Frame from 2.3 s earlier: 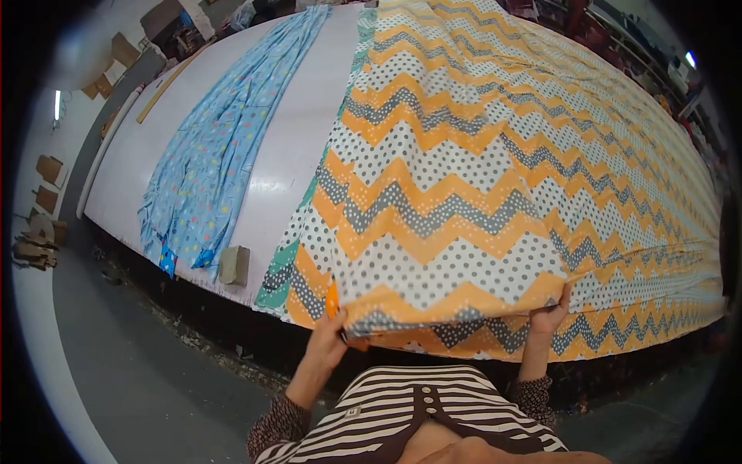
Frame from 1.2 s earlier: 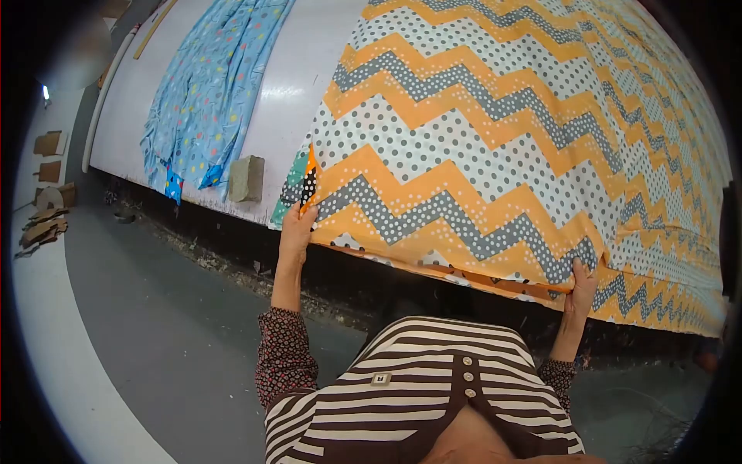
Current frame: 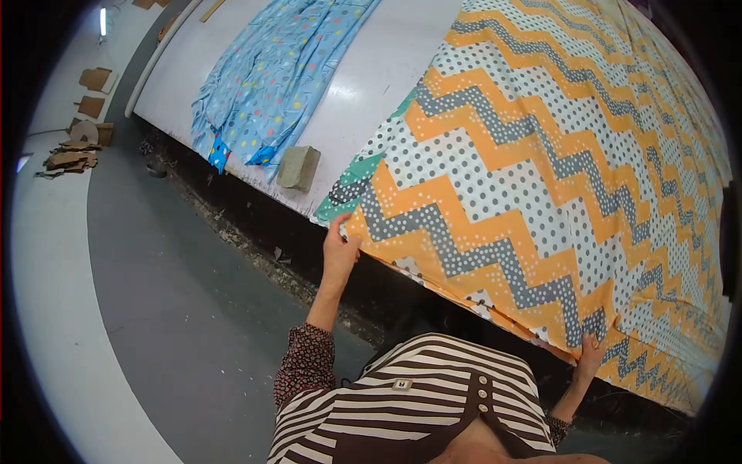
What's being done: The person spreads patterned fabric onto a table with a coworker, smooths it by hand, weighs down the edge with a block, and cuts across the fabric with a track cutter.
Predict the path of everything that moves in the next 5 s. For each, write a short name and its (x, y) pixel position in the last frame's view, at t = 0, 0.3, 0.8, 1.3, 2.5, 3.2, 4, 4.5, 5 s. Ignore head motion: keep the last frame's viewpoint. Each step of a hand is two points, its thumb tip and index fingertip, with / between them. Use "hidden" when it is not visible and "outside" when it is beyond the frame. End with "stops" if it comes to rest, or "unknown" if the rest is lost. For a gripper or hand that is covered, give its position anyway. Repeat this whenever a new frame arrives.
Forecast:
orange chevron patterned fabric: (533, 186) (541, 175) (539, 180) (538, 171) (576, 214) (627, 257) (644, 214) (658, 296) (663, 296)
gray weight block: (298, 168) (298, 168) (298, 168) (298, 168) (410, 230) (401, 234) stops
left hand: (358, 237)/(350, 217) (360, 237)/(348, 215) (352, 235)/(347, 217) (359, 253)/(363, 252) (427, 247)/(438, 222) (556, 343)/(563, 335) (556, 349)/(562, 342) (550, 349)/(555, 344) (580, 350)/(581, 348)
right hand: (587, 334)/(587, 334) (584, 333)/(584, 336) (582, 330)/(583, 338) (581, 330)/(584, 343) (582, 330)/(581, 341) (582, 334)/(582, 333) (690, 384)/(692, 367) (653, 370)/(655, 366) (649, 374)/(648, 373)

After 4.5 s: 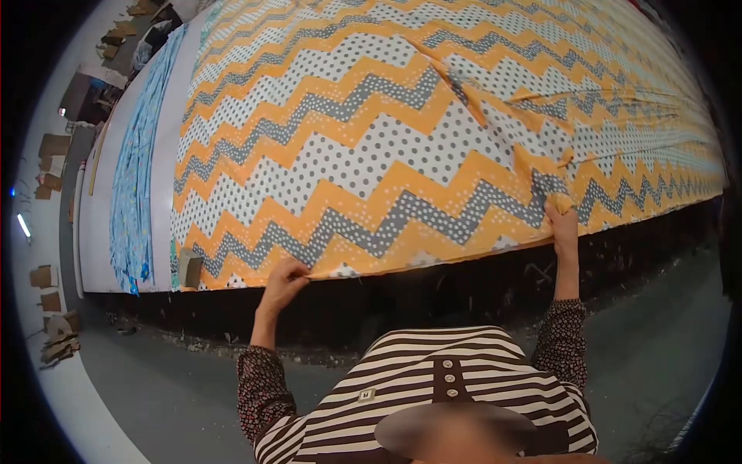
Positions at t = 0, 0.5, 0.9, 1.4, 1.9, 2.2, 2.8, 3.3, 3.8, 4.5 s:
orange chevron patterned fabric: (406, 139) (422, 131) (398, 93) (565, 117) (584, 113) (578, 87) (658, 128) (662, 144) (664, 131) (688, 148)
left hand: (307, 282)/(305, 274) (326, 264)/(327, 262) (507, 253)/(509, 242) (505, 253)/(506, 246) (514, 252)/(510, 247) (628, 215)/(626, 207) (634, 222)/(636, 215) (633, 223)/(634, 218) (688, 200)/(688, 192) (684, 206)/(684, 202)
right hand: (545, 204)/(547, 198) (547, 213)/(546, 214) (547, 195)/(539, 197) (676, 177)/(670, 168) (641, 209)/(641, 208) (640, 209)/(643, 210) (712, 166)/(706, 159) (687, 200)/(687, 203) (691, 195)/(691, 197) (707, 185)/(705, 182)

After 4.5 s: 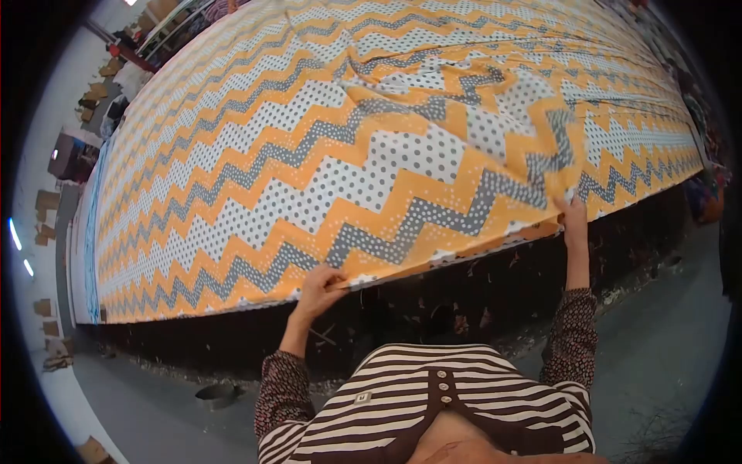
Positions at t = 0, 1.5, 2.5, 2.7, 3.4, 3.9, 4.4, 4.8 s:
orange chevron patterned fabric: (371, 151) (556, 79) (579, 81) (593, 78) (629, 82) (630, 87) (638, 120) (635, 126)
left hand: (346, 288)/(342, 280) (538, 234)/(534, 230) (573, 209)/(568, 209) (629, 190)/(629, 186) (641, 200)/(638, 194) stops
right hand: (560, 193)/(559, 187) (669, 143)/(664, 137) (643, 192)/(642, 192) (642, 193)/(640, 191) (683, 156)/(677, 147) (674, 162)/(673, 162) (671, 174)/(671, 175) (671, 179)/(673, 181)

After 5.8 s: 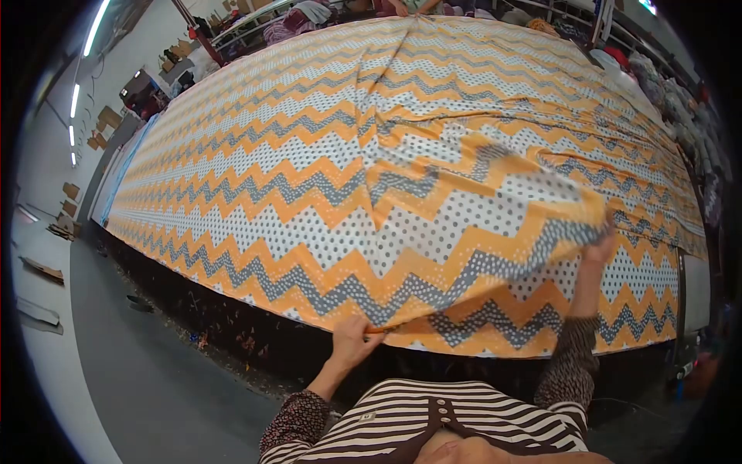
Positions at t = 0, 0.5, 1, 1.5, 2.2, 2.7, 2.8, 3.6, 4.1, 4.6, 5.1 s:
orange chevron patterned fabric: (388, 174) (472, 233) (488, 227) (578, 226) (611, 242) (627, 231) (651, 232) (675, 247) (694, 245) (678, 263) (677, 269)
left hand: (381, 336)/(370, 331) (364, 335)/(362, 335) (363, 332)/(364, 333) (588, 344)/(591, 338) (582, 352)/(585, 346) (639, 332)/(640, 328) (657, 333)/(659, 328) (657, 341)/(658, 336) stops
right hand: (607, 223)/(595, 210) (609, 317)/(609, 311) (602, 327)/(604, 325) (608, 324)/(607, 319) (670, 322)/(670, 320) (664, 328)/(666, 327) (665, 329)/(666, 328) (698, 310)/(694, 307) (719, 292)/(718, 283) (700, 310)/(698, 309) (696, 317)/(694, 318)

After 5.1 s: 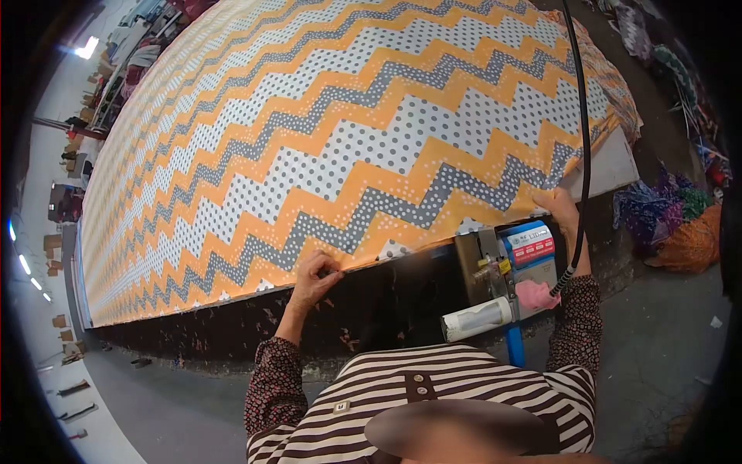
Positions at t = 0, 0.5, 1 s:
orange chevron patterned fabric: (336, 151) (339, 147) (336, 133)
left hand: (341, 275)/(333, 271) (291, 281)/(293, 277) (431, 227)/(439, 218)

